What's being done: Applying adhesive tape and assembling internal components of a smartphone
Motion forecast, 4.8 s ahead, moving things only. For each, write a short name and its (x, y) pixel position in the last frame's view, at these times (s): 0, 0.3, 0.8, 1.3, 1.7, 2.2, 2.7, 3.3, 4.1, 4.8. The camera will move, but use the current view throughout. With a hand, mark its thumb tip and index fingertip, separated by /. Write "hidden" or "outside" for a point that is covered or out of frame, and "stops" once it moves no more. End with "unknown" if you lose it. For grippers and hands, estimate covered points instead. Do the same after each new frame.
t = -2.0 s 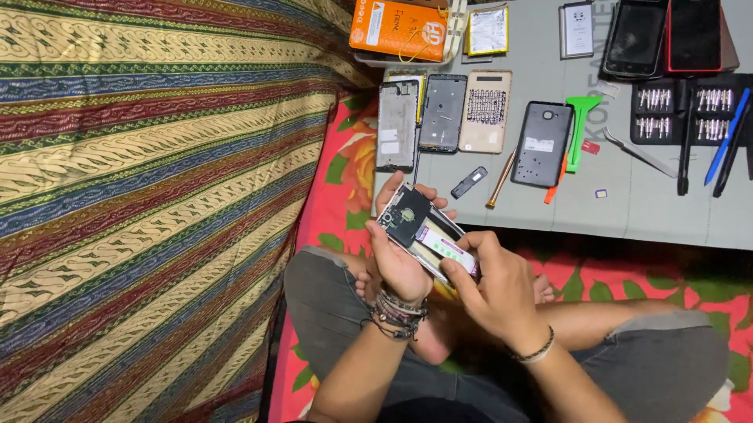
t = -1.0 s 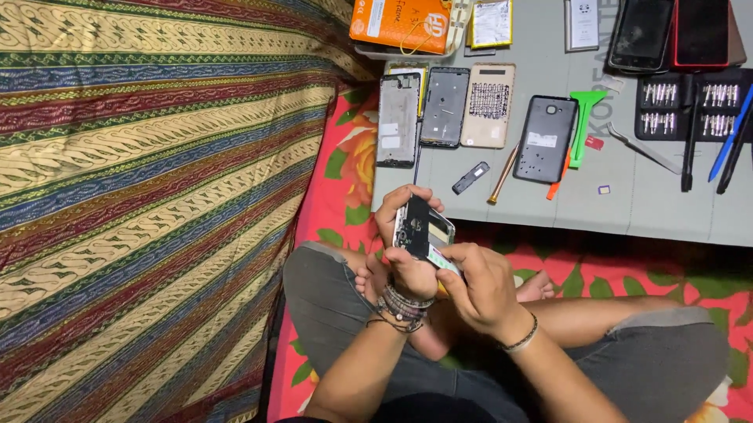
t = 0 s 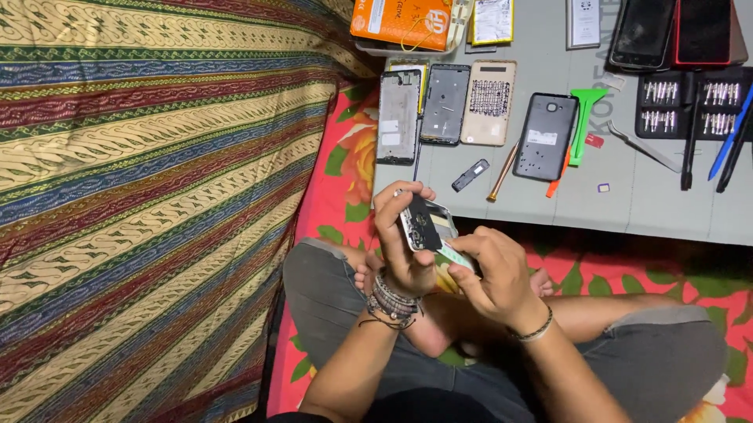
opened white smartphone with exposed internals: (428, 228) (438, 227) (436, 238) (435, 244) (437, 243) (432, 242) (431, 246) (436, 247) (434, 247) (435, 239)
flat metal pry tool with white and purple label: (458, 257) (471, 250) (454, 254) (452, 263) (453, 266) (452, 268) (460, 270) (519, 222) (512, 236) (499, 236)
left hand: (427, 263)/(410, 193) (451, 246)/(408, 177) (420, 245)/(405, 171) (405, 240)/(428, 173) (405, 232)/(434, 172) (399, 227)/(431, 170) (398, 230)/(434, 171) (403, 223)/(441, 176) (405, 226)/(437, 179) (404, 225)/(426, 171)
right hand: (454, 267)/(450, 243) (469, 258)/(461, 244) (451, 270)/(459, 250) (449, 275)/(462, 261) (454, 278)/(463, 261) (454, 281)/(462, 261) (465, 282)/(471, 265) (523, 237)/(529, 224) (513, 248)/(503, 217) (484, 245)/(480, 218)

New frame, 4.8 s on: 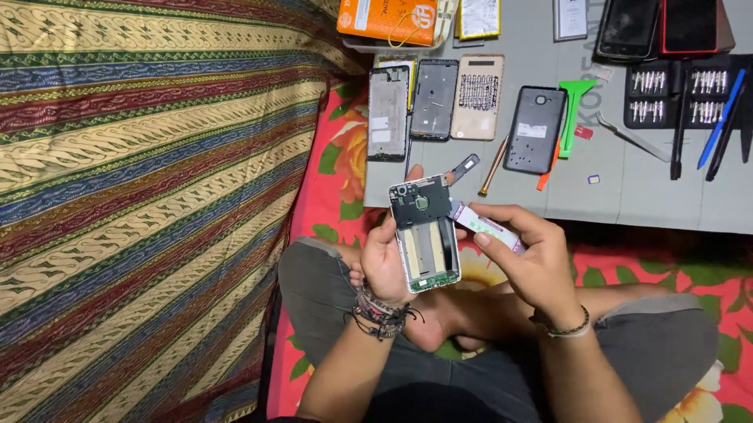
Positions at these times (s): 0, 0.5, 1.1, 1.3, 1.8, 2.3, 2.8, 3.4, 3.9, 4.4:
opened white smartphone with exposed internals: (425, 234) (422, 232) (430, 236) (433, 236) (439, 237) (445, 240) (414, 235) (439, 252) (435, 257) (435, 258)
flat metal pry tool with white and purple label: (487, 228) (473, 232) (472, 231) (472, 232) (478, 237) (478, 238) (504, 195) (555, 260) (533, 275) (526, 269)
left hand: (393, 221)/(415, 167) (394, 230)/(406, 171) (400, 234)/(414, 178) (406, 240)/(419, 181) (413, 251)/(415, 186) (430, 265)/(427, 197) (399, 257)/(426, 195) (422, 279)/(461, 226) (431, 293)/(459, 232) (442, 295)/(458, 229)
right hand: (473, 238)/(469, 211) (460, 237)/(465, 209) (451, 230)/(458, 206) (454, 230)/(461, 211) (460, 237)/(467, 216) (464, 242)/(466, 217) (513, 217)/(512, 179) (504, 254)/(522, 252) (490, 270)/(504, 276) (495, 279)/(500, 273)

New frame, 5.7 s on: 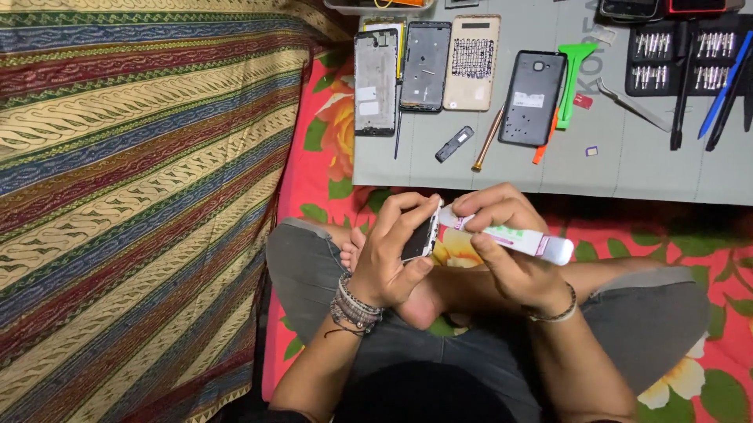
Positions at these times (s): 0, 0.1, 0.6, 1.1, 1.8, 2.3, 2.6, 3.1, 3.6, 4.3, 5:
opened white smartphone with exposed internals: (420, 234) (418, 233) (424, 242) (419, 238) (415, 241) (415, 248) (415, 250) (417, 253) (415, 254) (423, 259) (416, 246)
flat metal pry tool with white and purple label: (507, 236) (503, 237) (504, 226) (516, 222) (499, 261) (508, 261) (511, 262) (515, 261) (515, 263) (523, 258) (518, 257)
left hand: (434, 264)/(441, 199) (436, 263)/(438, 196) (450, 276)/(452, 212) (418, 272)/(441, 212) (414, 275)/(436, 210) (424, 289)/(438, 216) (423, 290)/(437, 215) (429, 293)/(440, 217) (431, 298)/(440, 222) (442, 294)/(446, 231) (428, 280)/(435, 213)
right hand: (473, 237)/(471, 231) (469, 237)/(463, 226) (473, 235)/(462, 221) (485, 233)/(478, 207) (462, 272)/(488, 263) (474, 269)/(499, 266) (478, 270)/(504, 267) (483, 269)/(508, 264) (478, 269)/(507, 265) (489, 274)/(522, 260) (485, 269)/(512, 253)

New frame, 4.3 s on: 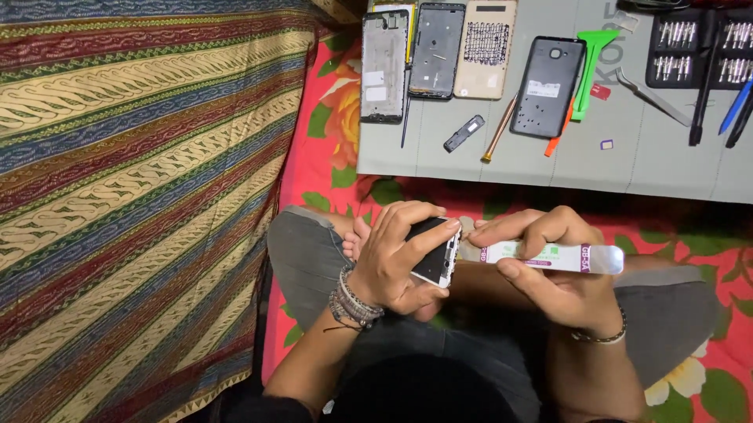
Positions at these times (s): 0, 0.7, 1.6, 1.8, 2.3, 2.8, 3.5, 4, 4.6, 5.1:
opened white smartphone with exposed internals: (432, 253) (425, 239) (420, 232) (420, 232) (423, 233) (414, 231) (412, 255) (420, 257) (413, 256) (412, 259)
flat metal pry tool with white and purple label: (538, 255) (532, 254) (508, 271) (509, 269) (513, 264) (522, 251) (514, 241) (519, 226) (524, 243) (521, 231)
left hand: (450, 290)/(457, 224) (437, 275)/(446, 205) (429, 265)/(439, 196) (430, 265)/(440, 197) (443, 267)/(449, 202) (388, 227)/(430, 187) (406, 234)/(413, 223) (418, 239)/(425, 228) (432, 254)/(436, 233) (434, 255)/(442, 237)
right hand: (500, 271)/(536, 258) (497, 266)/(526, 250) (469, 285)/(499, 271) (468, 283)/(498, 271) (480, 281)/(504, 273) (488, 263)/(507, 252) (480, 241)/(482, 227) (485, 228)/(504, 212) (475, 239)/(500, 231) (487, 232)/(507, 226)

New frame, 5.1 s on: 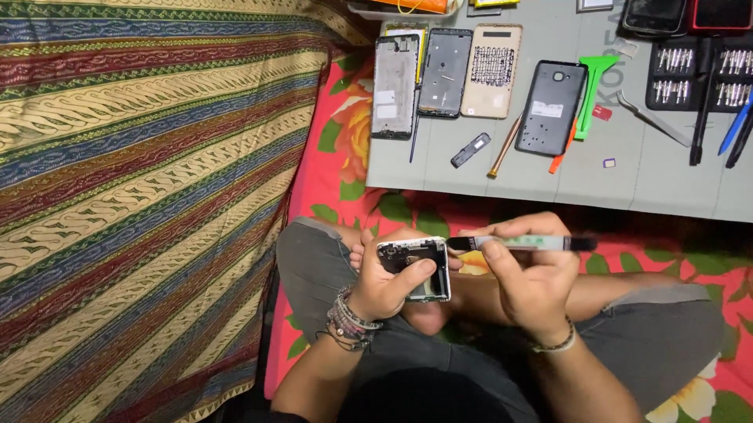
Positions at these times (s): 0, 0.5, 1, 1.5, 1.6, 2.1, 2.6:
opened white smartphone with exposed internals: (416, 268) (423, 263) (423, 267) (421, 263) (422, 264) (429, 262) (438, 254)
flat metal pry tool with white and purple label: (521, 243) (514, 269) (515, 219) (519, 230) (520, 232) (516, 215) (487, 214)
left hand: (437, 265)/(446, 247) (441, 254)/(444, 235) (448, 257)/(450, 252) (421, 253)/(443, 241) (401, 244)/(426, 235) (396, 236)/(397, 218) (406, 203)/(444, 196)
right hand: (489, 243)/(507, 239) (476, 248)/(496, 249) (483, 227)/(488, 215) (487, 230)/(496, 220) (483, 231)/(494, 223) (498, 219)/(501, 206) (469, 227)/(464, 194)

